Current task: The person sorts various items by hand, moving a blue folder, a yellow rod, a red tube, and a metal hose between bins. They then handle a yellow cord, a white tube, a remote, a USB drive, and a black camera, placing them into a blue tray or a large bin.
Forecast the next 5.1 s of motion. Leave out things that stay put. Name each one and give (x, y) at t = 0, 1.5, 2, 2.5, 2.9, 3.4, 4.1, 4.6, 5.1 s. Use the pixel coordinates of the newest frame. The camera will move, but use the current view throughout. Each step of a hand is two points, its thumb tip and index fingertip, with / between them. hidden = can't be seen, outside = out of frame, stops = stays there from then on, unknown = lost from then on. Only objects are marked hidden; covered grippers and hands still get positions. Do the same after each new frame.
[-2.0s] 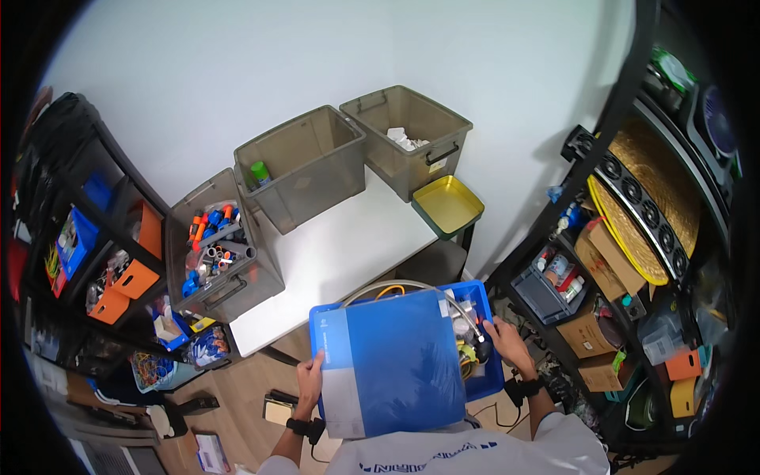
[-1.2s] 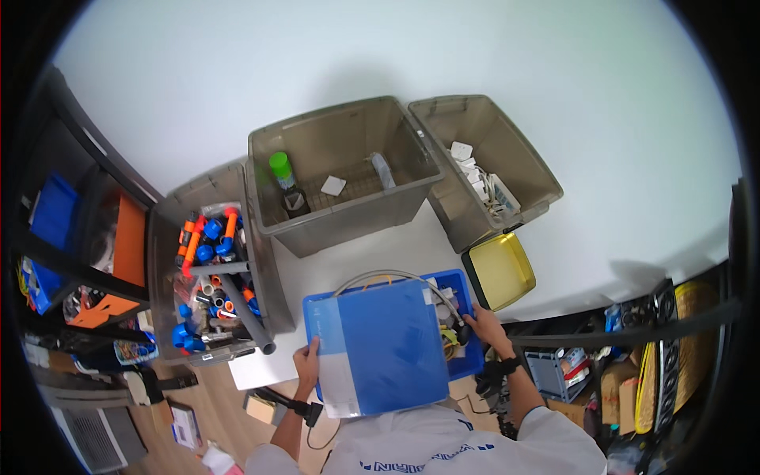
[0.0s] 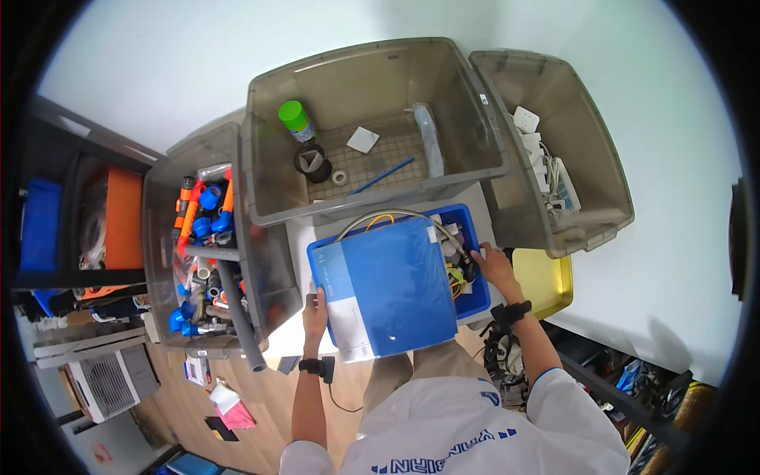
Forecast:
blue folder with pale stripe: (385, 289) (385, 285) (403, 315) (425, 384) (440, 354) (220, 128) (369, 170) (379, 193) (349, 205)
left hand: (321, 287)/(319, 295) (357, 339)/(352, 322) (350, 392)/(348, 373) (338, 419)/(333, 397) (321, 373)/(343, 358) (183, 269)/(177, 266) (298, 177)/(300, 167) (330, 215)/(321, 205) (312, 205)/(316, 199)
right hand: (471, 250)/(483, 243) (445, 296)/(457, 284) (482, 350)/(488, 305) (515, 385)/(516, 377) (525, 345)/(521, 322) (500, 300)/(497, 250) (468, 238)/(465, 205) (442, 195)/(441, 165) (394, 196)/(386, 189)

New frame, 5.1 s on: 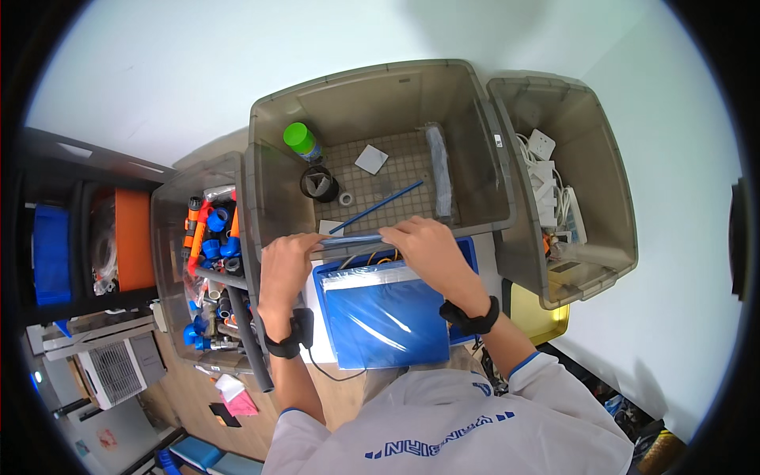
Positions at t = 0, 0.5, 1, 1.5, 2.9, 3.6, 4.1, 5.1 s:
blue folder in plastic wrap: (386, 315) (386, 315) (386, 315) (386, 315) (388, 310) (391, 319) (444, 381) (254, 125)
left hand: (317, 243)/(322, 236) (347, 254)/(329, 221) (329, 235)/(330, 231) (348, 248)/(328, 216) (353, 340)/(336, 334) (358, 346)/(333, 331) (357, 390)/(334, 363) (140, 216)/(144, 197)
right hand: (398, 240)/(390, 232) (386, 236)/(390, 221) (395, 226)/(390, 222) (383, 237)/(392, 212) (433, 299)/(449, 277) (440, 318)/(450, 306) (532, 366)/(553, 325) (478, 350)/(489, 314)

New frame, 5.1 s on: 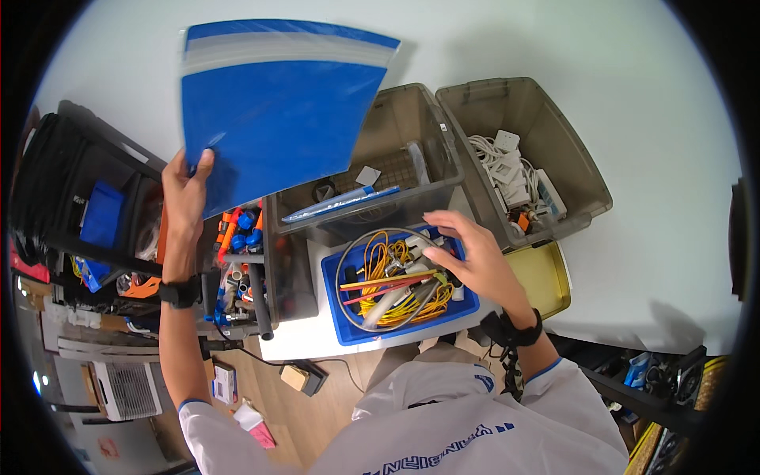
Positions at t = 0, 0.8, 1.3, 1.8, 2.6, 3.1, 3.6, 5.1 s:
blue folder in plastic wrap: (275, 113) (351, 200) (351, 204) (352, 207) (350, 205) (339, 205) stops
left hand: (210, 146)/(212, 144) (327, 207)/(328, 205) (334, 223)/(334, 204) (327, 222)/(331, 210) (333, 230)/(328, 200) (295, 225)/(288, 173) (286, 314)/(265, 247) (361, 284)/(360, 279)
right hand: (428, 249)/(429, 216) (376, 193)/(380, 171) (374, 205)/(377, 193) (380, 200)/(381, 196) (369, 203)/(377, 191) (370, 202)/(381, 176) (441, 222)/(450, 193) (481, 325)/(492, 311)

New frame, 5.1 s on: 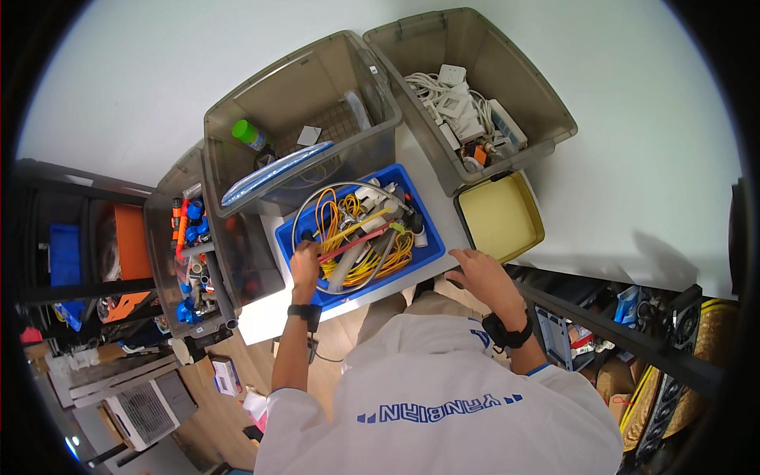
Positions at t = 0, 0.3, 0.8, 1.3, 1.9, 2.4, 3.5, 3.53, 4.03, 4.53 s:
yellow rod: (354, 228) (360, 231) (346, 229) (286, 138) (295, 143) stops
red rod: (354, 243) (354, 243) (354, 243) (354, 243) (354, 243) (354, 243) (359, 229) (359, 230) (351, 218) (299, 264)
left hand: (319, 248)/(318, 242) (305, 258)/(309, 243) (274, 257)/(262, 233) (261, 197)/(238, 182) (263, 219)/(250, 205) (316, 258)/(312, 250) (328, 253)/(323, 249) (329, 253)/(325, 249) (319, 245)/(317, 240) (260, 285)/(254, 279)
right hand: (448, 271)/(458, 256) (442, 251)/(446, 215) (422, 209)/(415, 193) (339, 107)/(339, 107) (327, 117)/(335, 97) (412, 175)/(415, 164) (467, 255)/(468, 242) (467, 256)/(467, 243) (449, 261)/(452, 246) (369, 248)/(367, 212)

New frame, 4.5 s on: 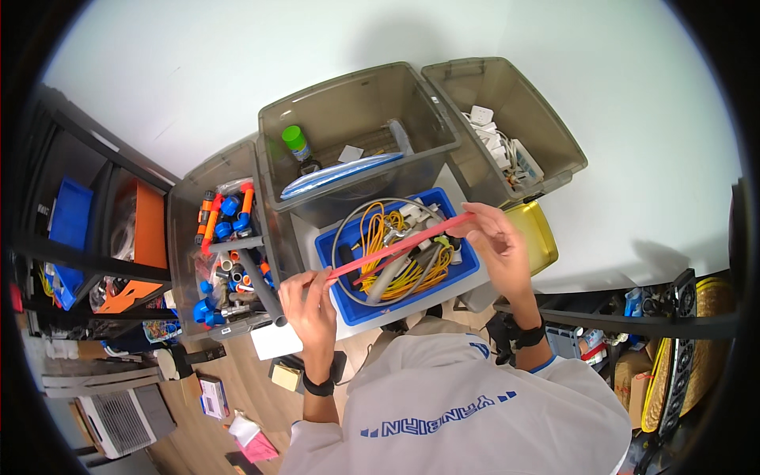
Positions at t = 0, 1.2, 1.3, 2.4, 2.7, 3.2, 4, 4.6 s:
red rod: (400, 245) (351, 138) (351, 139) hidden hidden hidden hidden (351, 129)
red rod: (393, 260) (393, 260) (393, 260) (402, 255) (400, 249) (414, 270) (398, 170) (356, 154)
left hand: (328, 276)/(325, 268) (359, 295)/(347, 288) (359, 297)/(347, 290) (361, 281)/(359, 277) (358, 284)/(359, 281) (351, 309)/(352, 304) (315, 248)/(312, 234) (320, 224)/(316, 211)
right hand: (465, 233)/(464, 203) (398, 133)/(399, 128) (397, 135)/(399, 127) (491, 239)/(494, 230) (485, 246)/(488, 235) (477, 229)/(477, 214) (495, 155)/(489, 151) (404, 127)/(401, 128)

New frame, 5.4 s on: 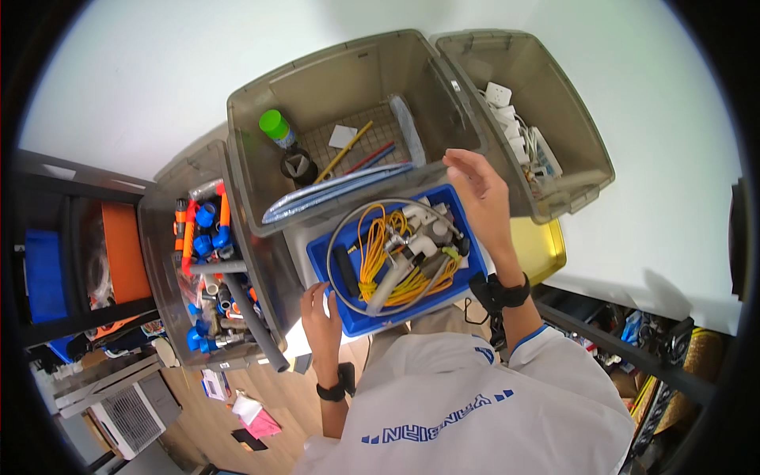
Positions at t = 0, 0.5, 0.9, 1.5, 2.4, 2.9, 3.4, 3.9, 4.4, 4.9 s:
braided metal hose: (387, 256) (387, 256) (387, 256) (392, 256) (503, 282) (462, 289) (479, 360) (355, 425) (287, 416) (263, 362)
left hand: (331, 291)/(326, 281) (344, 287)/(325, 272) (343, 267)/(330, 249) (323, 256)/(316, 250) (338, 344)/(326, 338) (347, 419)/(327, 409) (293, 421)/(279, 410) (271, 416)/(258, 404) (238, 395)/(238, 376) (299, 398)/(299, 375)
right hand: (453, 169)/(451, 152) (514, 259)/(511, 247) (519, 294)/(517, 284) (528, 288)/(526, 278) (485, 270)/(481, 257) (435, 276)/(420, 282) (467, 271)/(457, 262) (423, 321)/(409, 310) (337, 340)/(319, 317) (322, 276)/(313, 270)

